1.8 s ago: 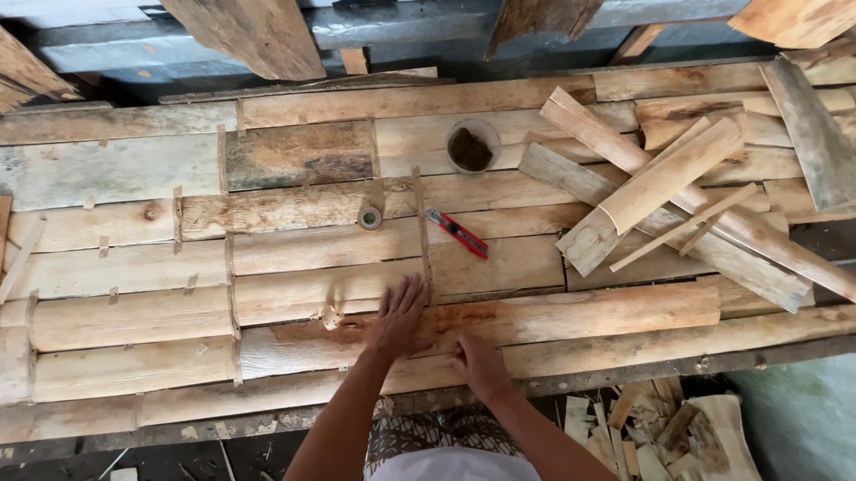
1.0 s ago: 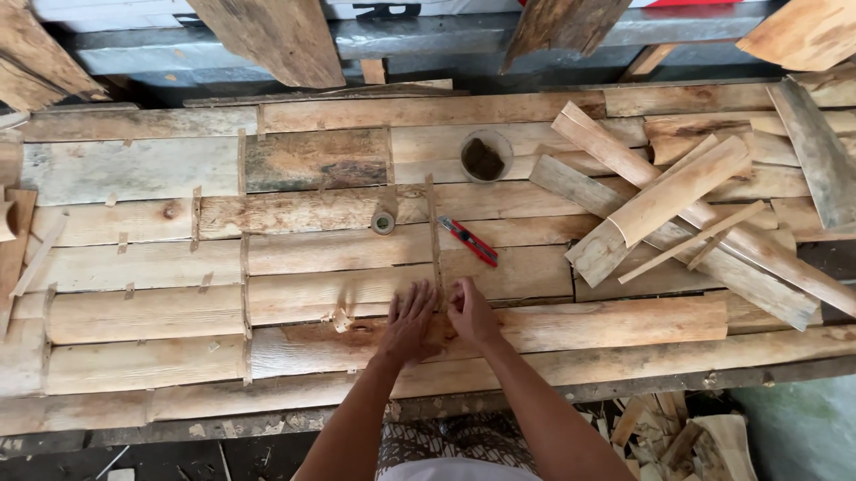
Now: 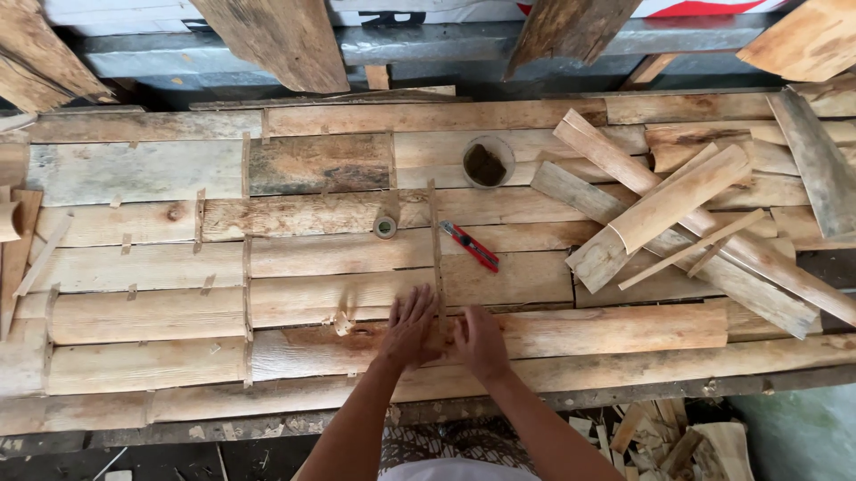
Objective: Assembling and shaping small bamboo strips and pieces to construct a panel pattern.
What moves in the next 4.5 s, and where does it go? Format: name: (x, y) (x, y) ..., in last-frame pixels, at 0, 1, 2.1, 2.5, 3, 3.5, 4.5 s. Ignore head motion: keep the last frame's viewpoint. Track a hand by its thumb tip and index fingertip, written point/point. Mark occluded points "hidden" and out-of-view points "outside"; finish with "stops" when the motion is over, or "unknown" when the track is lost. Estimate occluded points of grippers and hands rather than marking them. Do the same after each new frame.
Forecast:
right hand: (454, 325)/(457, 315) (445, 323)/(462, 320) (440, 325)/(457, 319) (443, 325)/(463, 316) (443, 329)/(458, 321) (439, 323)/(456, 315) (437, 314)/(461, 306)

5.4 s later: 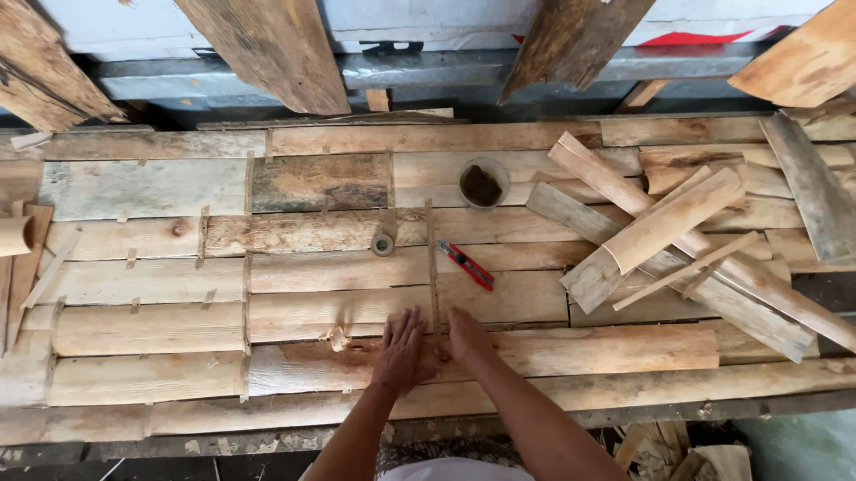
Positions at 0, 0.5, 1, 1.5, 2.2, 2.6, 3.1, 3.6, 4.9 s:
short strip of brown paper tape: (337, 337) (337, 337) (337, 337) (337, 337) (337, 337) (337, 337) (337, 337) (337, 337) (419, 339)
left hand: (438, 371)/(422, 318) (439, 373)/(424, 317) (440, 374)/(426, 318) (439, 375)/(425, 318) (441, 376)/(427, 321) (442, 372)/(426, 327) (436, 383)/(422, 343) (406, 370)/(402, 353) (410, 342)/(412, 345)
right hand: (442, 339)/(452, 305) (433, 280)/(461, 292) (432, 269)/(456, 291) (436, 262)/(450, 288) (450, 318)/(456, 318) (457, 360)/(456, 351) (466, 374)/(464, 361) (468, 382)/(467, 366) (450, 353)/(452, 345)

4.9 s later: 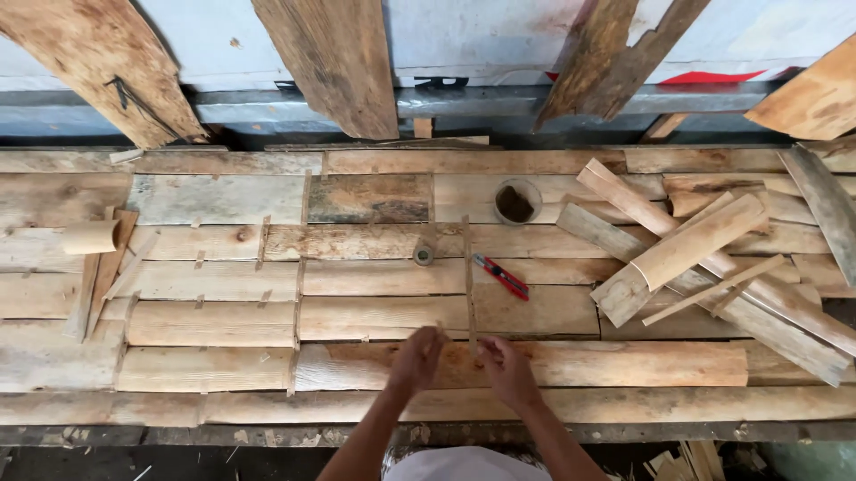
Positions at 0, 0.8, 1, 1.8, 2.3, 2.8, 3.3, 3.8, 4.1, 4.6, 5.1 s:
short strip of brown paper tape: (452, 334) (486, 346) (489, 331) (510, 252) (512, 210) (505, 208) (498, 228) (500, 241) (499, 279) (458, 284) (379, 274)
left hand: (444, 336)/(445, 340) (481, 352)/(477, 351) (482, 332)/(479, 340) (503, 255)/(500, 266) (501, 220)/(493, 237) (501, 212)/(494, 225) (500, 226)/(491, 241) (495, 251)/(499, 258) (498, 281)/(500, 288) (448, 306)/(448, 312) (377, 291)/(382, 301)
right hand: (480, 350)/(482, 344) (497, 329)/(499, 330) (500, 316)/(502, 316) (526, 236)/(528, 235) (526, 194)/(530, 195) (497, 212)/(538, 191) (500, 209)/(535, 200) (519, 227)/(514, 245) (507, 254)/(500, 267) (468, 263)/(467, 267) (379, 249)/(384, 246)

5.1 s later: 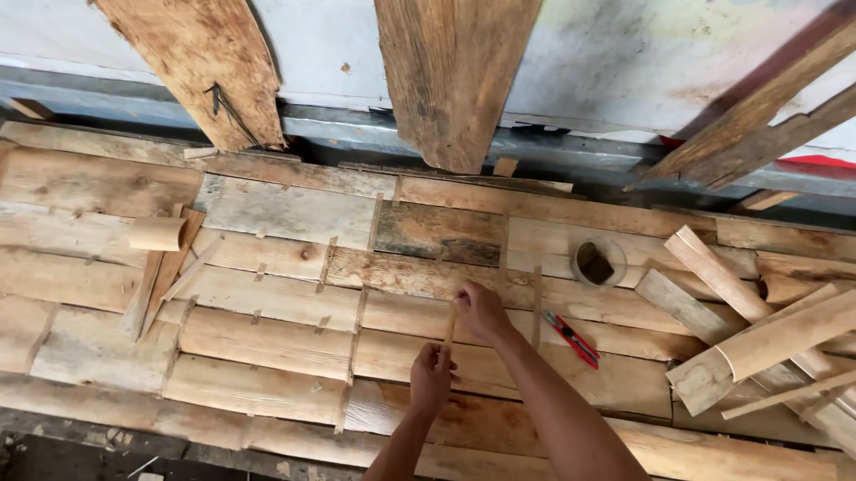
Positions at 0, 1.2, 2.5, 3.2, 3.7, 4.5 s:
right hand: (454, 300)/(459, 297) (443, 297)/(444, 299) (439, 305)/(455, 293) (441, 306)/(456, 283) (439, 316)/(452, 291) (440, 308)/(454, 284)

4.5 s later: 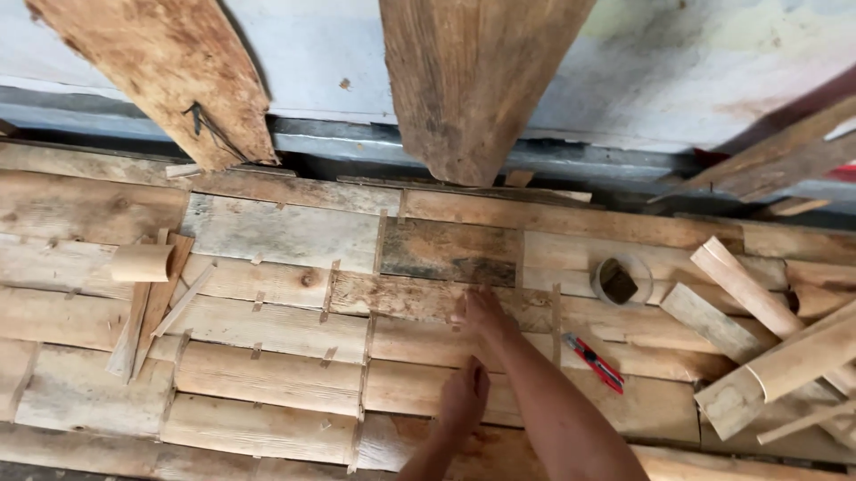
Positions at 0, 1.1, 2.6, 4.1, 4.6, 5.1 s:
short strip of brown paper tape: (473, 363) (429, 365) (591, 380) (629, 283) (629, 305) (619, 322)
left hand: (485, 371)/(480, 370) (430, 366)/(433, 370) (589, 401)/(585, 394) (638, 298)/(624, 315) (621, 327)/(612, 342) (618, 342)/(609, 359)
right hand: (455, 328)/(467, 301) (454, 325)/(466, 323) (604, 378)/(601, 380) (623, 275)/(670, 264) (665, 281)/(659, 287) (630, 300)/(635, 299)

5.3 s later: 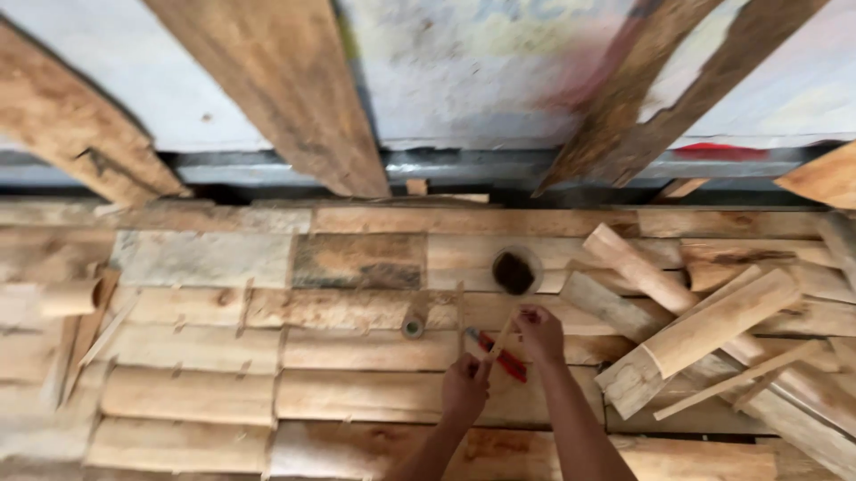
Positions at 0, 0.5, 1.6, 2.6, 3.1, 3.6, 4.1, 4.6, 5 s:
short strip of brown paper tape: (499, 341) (425, 387) (383, 405) (367, 390) stops
left hand: (491, 357)/(483, 377) (410, 415)/(411, 431) (364, 389)/(369, 357) stops
right hand: (516, 314)/(517, 310) (444, 350)/(445, 347) (381, 382)/(387, 384) (371, 360)/(378, 360) (370, 359)/(378, 358) (373, 356)/(388, 354) (376, 357)/(396, 355) (375, 368)/(395, 359) (376, 371)/(395, 355)

